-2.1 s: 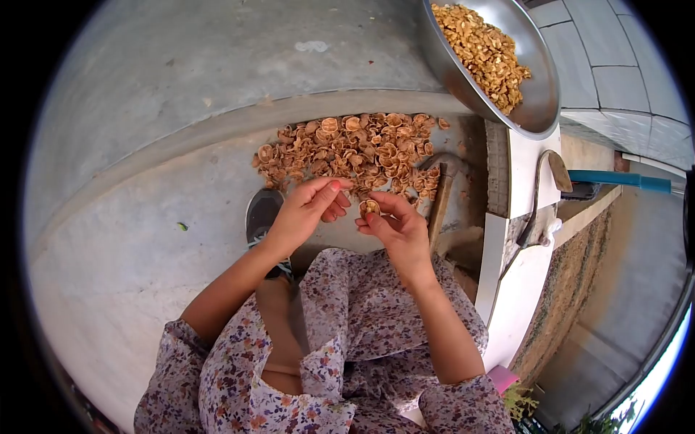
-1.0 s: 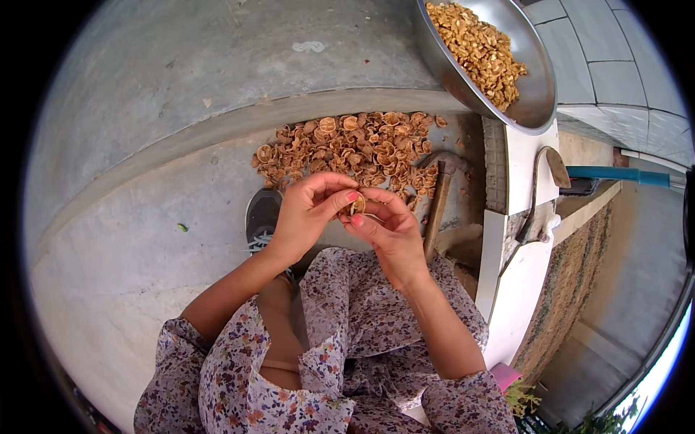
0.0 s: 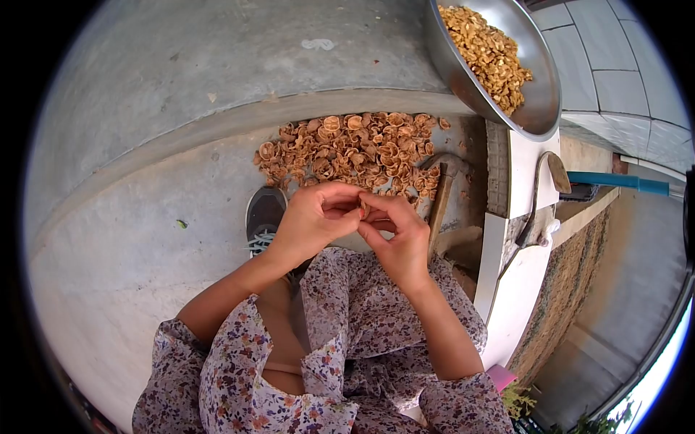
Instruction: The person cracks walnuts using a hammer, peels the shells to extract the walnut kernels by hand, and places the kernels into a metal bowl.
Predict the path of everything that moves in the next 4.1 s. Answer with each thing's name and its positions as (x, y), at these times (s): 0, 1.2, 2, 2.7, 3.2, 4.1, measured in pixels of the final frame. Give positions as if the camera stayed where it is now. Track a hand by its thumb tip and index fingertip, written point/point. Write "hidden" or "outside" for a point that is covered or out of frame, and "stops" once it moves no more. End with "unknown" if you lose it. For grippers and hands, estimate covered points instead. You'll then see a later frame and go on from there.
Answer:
cracked walnut piece with kernel: (364, 207) (360, 209) (358, 192) (354, 180) hidden hidden
left hand: (358, 212)/(363, 193) (355, 183)/(360, 209) (340, 163)/(347, 196) (340, 164)/(355, 171) (306, 170)/(305, 157) (361, 200)/(372, 187)
right hand: (359, 223)/(364, 196) (371, 208)/(370, 209) (362, 198)/(358, 186) (382, 180)/(398, 155) (547, 93)/(585, 78) (435, 241)/(441, 226)

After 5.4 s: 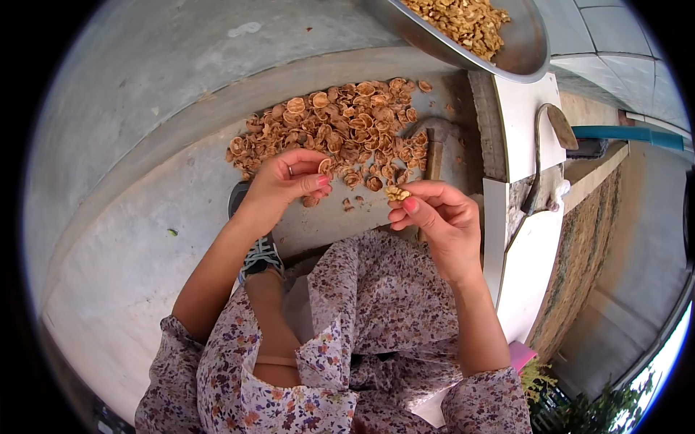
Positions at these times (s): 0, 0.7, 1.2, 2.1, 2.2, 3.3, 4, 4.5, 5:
pale walnut kernel: (396, 194) hidden hidden (368, 205) (369, 204) (377, 190) hidden hidden hidden
left hand: (323, 177)/(325, 162) (334, 174)/(344, 165) (332, 172)/(331, 165) (350, 199)/(351, 182) (352, 207)/(352, 192) (290, 175)/(288, 172) (274, 166)/(272, 159) (328, 173)/(333, 164) (305, 140)/(319, 129)
right hand: (408, 202)/(402, 186) (488, 147)/(480, 142) (403, 210)/(398, 207) (391, 196)/(363, 185) (391, 199)/(365, 185) (387, 198)/(372, 165) (480, 161)/(480, 127) (423, 216)/(432, 181) (423, 217)/(428, 188)

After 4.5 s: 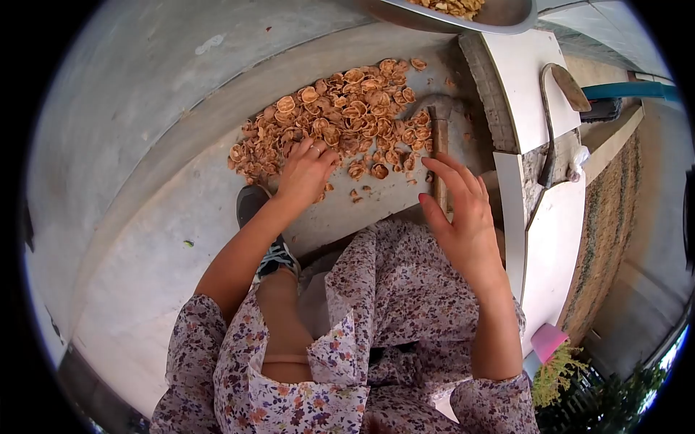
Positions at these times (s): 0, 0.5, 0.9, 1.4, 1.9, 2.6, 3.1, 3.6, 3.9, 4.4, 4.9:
cracked walnut half: (316, 179) (316, 179) (316, 179) (329, 174) (340, 186) (337, 186) (339, 181) (340, 186) (341, 188) (342, 187) (340, 178)
left hand: (331, 167)/(335, 157) (303, 138)/(314, 124) (312, 168)/(316, 157) (325, 180)/(326, 164) (348, 195)/(357, 165) (339, 195)/(346, 164) (339, 190)/(342, 157) (336, 196)/(339, 174) (335, 196)/(339, 175) (336, 190)/(340, 179) (320, 175)/(331, 163)
right hand: (428, 198)/(432, 160) (428, 200)/(429, 167) (410, 202)/(408, 170) (374, 206)/(370, 172) (347, 204)/(344, 175) (345, 200)/(348, 175) (346, 194)/(350, 172) (349, 190)/(353, 174) (355, 191)/(356, 178) (351, 189)/(354, 179) (340, 195)/(347, 161)

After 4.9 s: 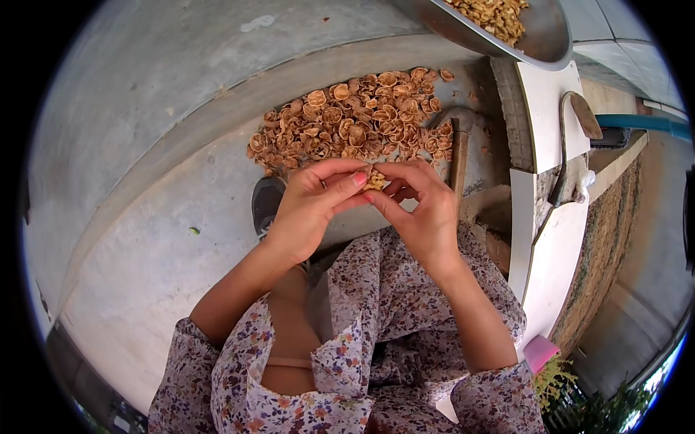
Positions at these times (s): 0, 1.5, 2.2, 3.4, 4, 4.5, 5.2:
cracked walnut half: (375, 180) (372, 186) (466, 118) hidden hidden hidden hidden
left hand: (357, 176)/(366, 164) (363, 189)/(365, 171) (295, 157)/(304, 145) (332, 185)/(341, 173) (308, 183)/(311, 172) (317, 175)/(317, 169) outside
right hand: (372, 197)/(383, 165) (373, 197)/(369, 164) (471, 132)/(480, 101) (413, 195)/(418, 167) (409, 196)/(415, 166) unknown

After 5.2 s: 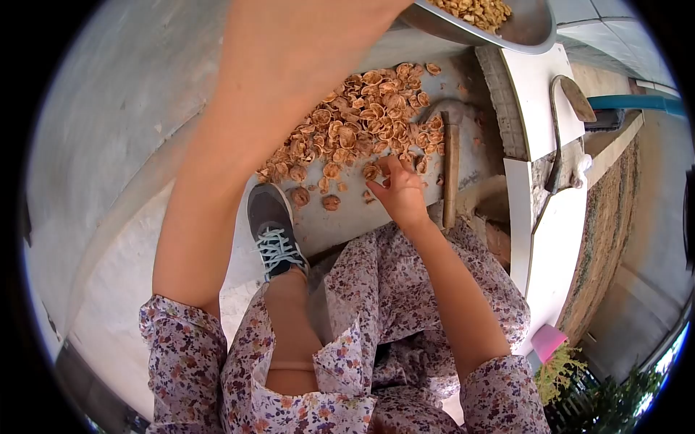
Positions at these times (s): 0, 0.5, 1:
round cracked walnut piece: (370, 171) (358, 179) (380, 187)
left hand: outside (356, 181)/(363, 167) (369, 189)/(383, 182)
right hand: (372, 184)/(380, 165) (359, 189)/(362, 169) (379, 199)/(380, 175)

